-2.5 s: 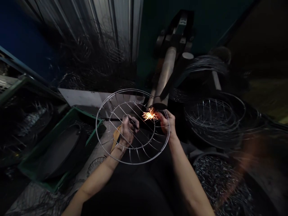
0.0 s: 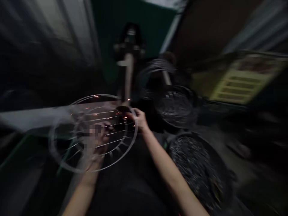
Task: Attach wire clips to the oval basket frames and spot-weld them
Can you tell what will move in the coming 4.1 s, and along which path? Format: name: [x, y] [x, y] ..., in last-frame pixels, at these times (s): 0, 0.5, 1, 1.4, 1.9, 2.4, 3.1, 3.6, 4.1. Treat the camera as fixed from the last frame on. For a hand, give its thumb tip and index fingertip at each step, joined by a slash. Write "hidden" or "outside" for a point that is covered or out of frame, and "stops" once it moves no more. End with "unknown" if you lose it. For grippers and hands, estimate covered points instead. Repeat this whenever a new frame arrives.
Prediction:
oval wire basket frame: [94, 133] [102, 118] [116, 132] [118, 130] [115, 131] [115, 127] [113, 129] [117, 131] [114, 134]
right hand: [138, 112]/[137, 112] [108, 110]/[110, 107] [137, 115]/[136, 113] [136, 112]/[136, 111] [139, 115]/[138, 112] [135, 111]/[136, 111] [138, 118]/[138, 116] [135, 112]/[136, 111] [133, 113]/[134, 110]

